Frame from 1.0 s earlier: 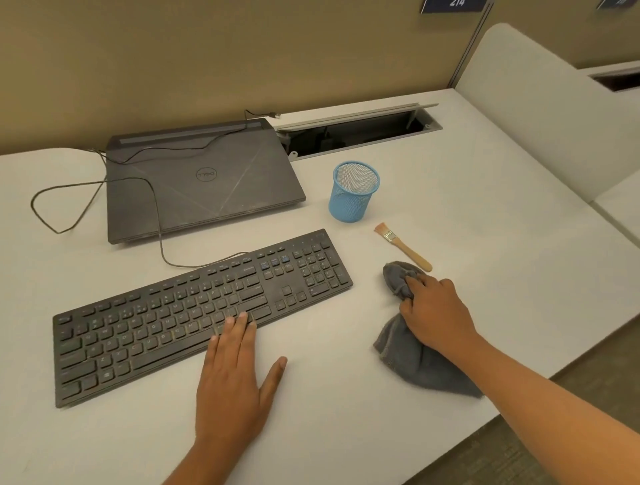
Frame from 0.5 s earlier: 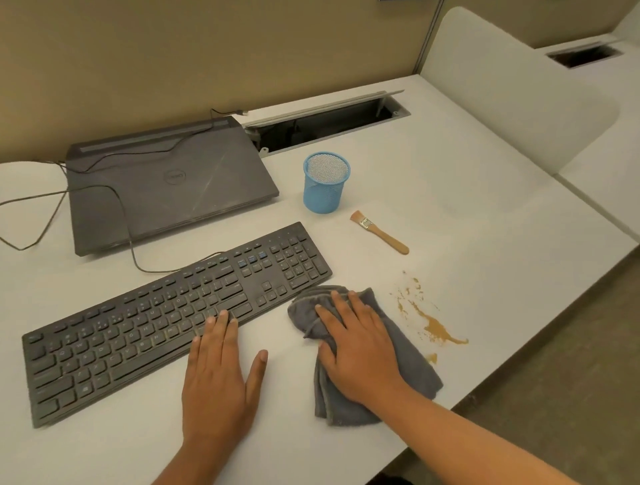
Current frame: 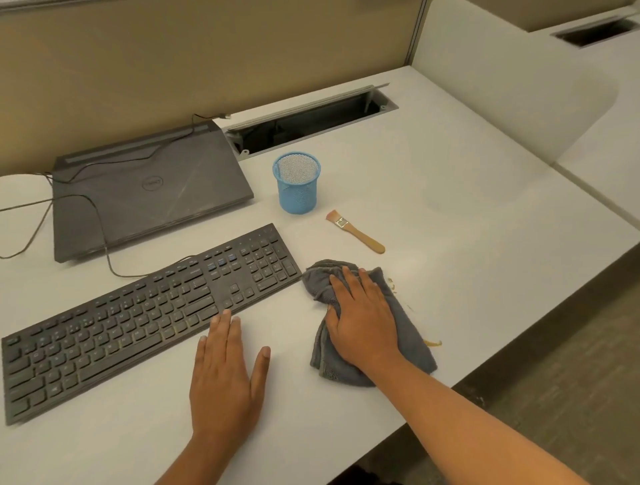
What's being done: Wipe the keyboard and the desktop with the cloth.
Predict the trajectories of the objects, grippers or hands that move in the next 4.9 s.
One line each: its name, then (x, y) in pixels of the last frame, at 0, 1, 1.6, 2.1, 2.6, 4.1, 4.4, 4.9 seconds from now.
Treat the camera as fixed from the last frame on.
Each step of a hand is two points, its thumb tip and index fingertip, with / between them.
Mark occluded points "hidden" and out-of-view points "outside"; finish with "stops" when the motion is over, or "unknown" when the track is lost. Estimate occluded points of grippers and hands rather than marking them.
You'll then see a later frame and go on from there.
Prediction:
gray cloth: (370, 325) (598, 310) (467, 313) (420, 342) (577, 318) (520, 285) (440, 276) (414, 204)
left hand: (263, 348)/(235, 318) (301, 340)/(266, 313) (296, 339)/(264, 311) (282, 338)/(257, 311) (289, 337)/(259, 311) (243, 308)/(210, 288) stops
right hand: (334, 305)/(336, 277) (612, 302)/(613, 273) (421, 308)/(408, 307) (371, 339)/(354, 327) (575, 304)/(569, 279) (529, 271)/(516, 243) (451, 259)/(433, 235) (392, 203)/(382, 189)

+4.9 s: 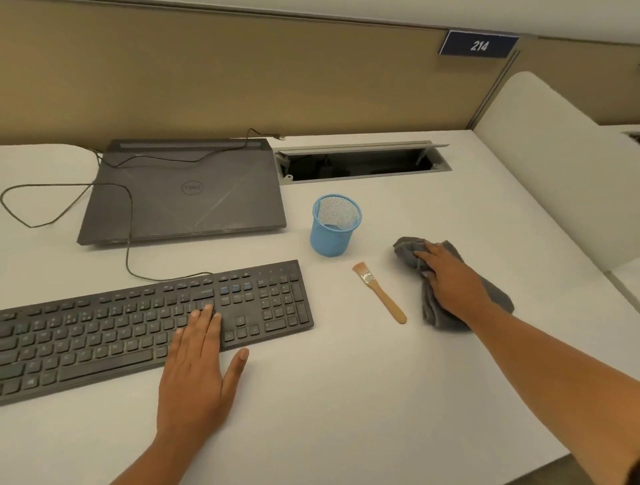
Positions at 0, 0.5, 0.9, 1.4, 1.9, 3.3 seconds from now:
gray cloth: (452, 285) (460, 283) (459, 286) (439, 290) stops
small wooden-handled brush: (380, 293) (380, 293) (380, 293) (368, 280) (358, 277) (339, 208)
left hand: (242, 349)/(217, 316) (244, 348)/(216, 317) (243, 347)/(217, 315) (221, 332)/(191, 302) (212, 331)/(184, 304) (213, 330)/(184, 303)
right hand: (426, 271)/(417, 253) (409, 272)/(412, 250) (400, 271)/(413, 244) (363, 292)/(369, 278) (354, 287)/(355, 273) (345, 184)/(347, 187)

